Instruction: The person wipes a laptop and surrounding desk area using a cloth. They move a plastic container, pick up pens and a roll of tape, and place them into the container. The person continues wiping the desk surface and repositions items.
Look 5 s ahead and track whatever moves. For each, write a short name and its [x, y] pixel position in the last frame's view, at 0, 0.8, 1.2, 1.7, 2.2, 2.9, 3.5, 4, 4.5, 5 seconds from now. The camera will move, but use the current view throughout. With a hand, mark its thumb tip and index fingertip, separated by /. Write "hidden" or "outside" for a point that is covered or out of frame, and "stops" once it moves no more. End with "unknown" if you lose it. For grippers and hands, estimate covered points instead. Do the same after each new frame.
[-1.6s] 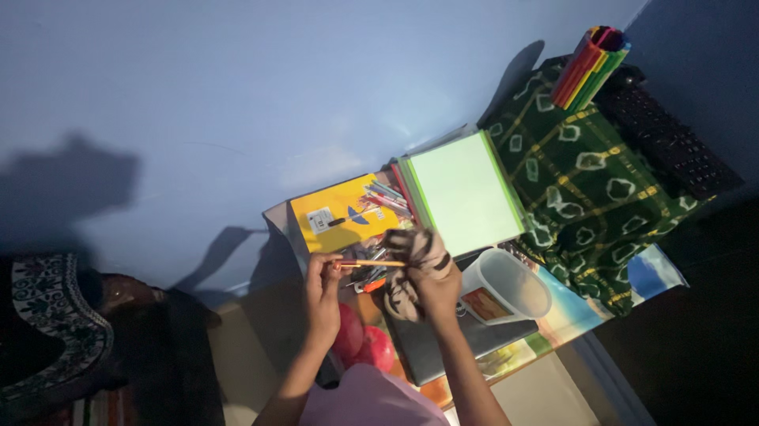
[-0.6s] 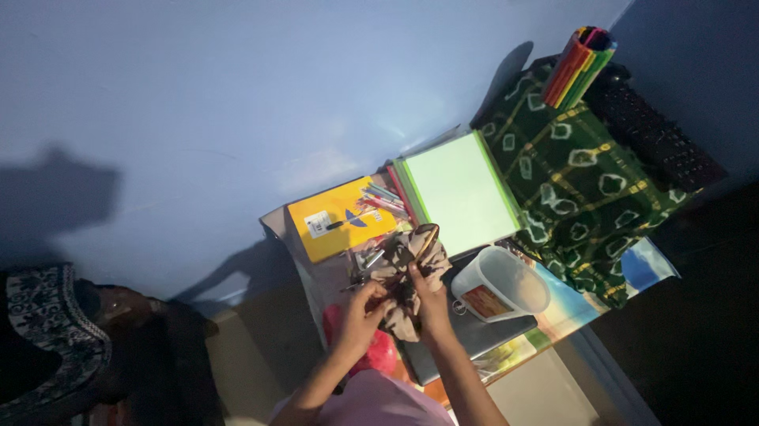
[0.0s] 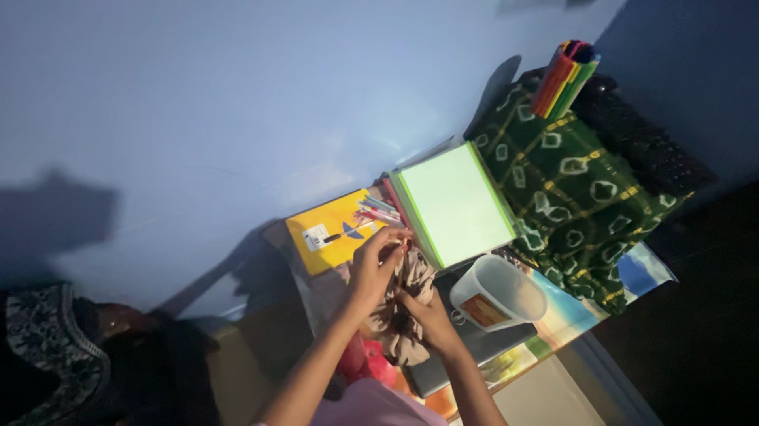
brown and beige patterned cloth: [401, 303] [410, 287] [413, 292] [421, 312] [433, 327] stops
orange pencil: hidden hidden [391, 277] [392, 281] [432, 274] [520, 291] [497, 296] [493, 296] [490, 295] [486, 294]
translucent plastic container: [497, 293] [497, 293] [497, 293] [497, 293] [497, 293] [493, 288] [487, 293] [487, 296] [482, 295] [480, 294]
left hand: [403, 249]/[407, 234] [362, 237]/[373, 235] [377, 240]/[385, 236] [365, 248]/[374, 250] [415, 256]/[417, 250] [467, 306]/[470, 291] [466, 316]/[474, 299] [463, 321]/[478, 306] [459, 319]/[472, 306] [456, 319]/[472, 304]
right hand: [399, 292]/[396, 283] [430, 273]/[403, 274] [406, 289]/[404, 292] [419, 320]/[464, 297] [461, 299]/[454, 295] [525, 289]/[531, 285] [493, 299]/[498, 294] stops

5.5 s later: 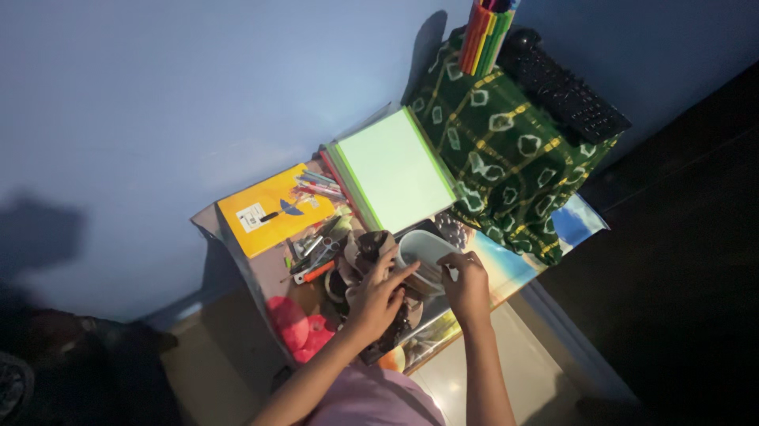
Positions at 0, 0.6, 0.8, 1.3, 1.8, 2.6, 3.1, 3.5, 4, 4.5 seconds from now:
brown and beige patterned cloth: [384, 298] [384, 298] [384, 298] [364, 295] [371, 284] [371, 280] [381, 277] [327, 311] [339, 314] [344, 323]
silver and black pen: hidden hidden hidden hidden hidden [317, 235] [314, 255] [304, 250] [292, 242] [278, 235]
left hand: [401, 291]/[418, 262] [404, 294]/[414, 260] [371, 288]/[378, 255] [314, 281]/[310, 260] [316, 263]/[323, 254] [301, 236]/[301, 231] [292, 240]/[297, 232] [334, 249]/[337, 243] [333, 257]/[346, 255] [262, 227]/[273, 223]
right hand: [445, 272]/[441, 261] [434, 272]/[429, 260] [400, 279]/[396, 262] [364, 313]/[356, 276] [385, 278]/[390, 261] [391, 274]/[398, 259] [416, 264]/[408, 266] [331, 283]/[330, 268] [339, 273]/[337, 271] [348, 294]/[350, 284]

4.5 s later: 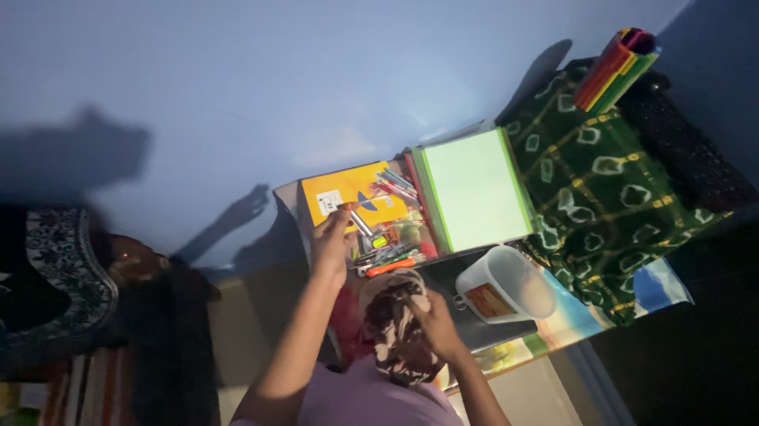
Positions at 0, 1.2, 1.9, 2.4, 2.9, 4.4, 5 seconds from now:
brown and beige patterned cloth: [398, 324] [420, 340] [421, 330] [425, 295] [431, 305] [450, 326] [450, 326]
silver and black pen: [359, 224] hidden hidden [382, 258] [409, 267] [446, 276] [464, 283]
left hand: [347, 212]/[356, 211] [440, 309]/[444, 296] [437, 291]/[438, 283] [407, 259]/[404, 260] [415, 258]/[415, 258] [438, 254]/[455, 261] [455, 288]/[467, 285]
right hand: [409, 297]/[412, 288] [427, 321]/[440, 297] [433, 317]/[438, 286] [429, 304]/[449, 283] [432, 285]/[426, 277] [456, 296]/[453, 292] [474, 302]/[465, 291]

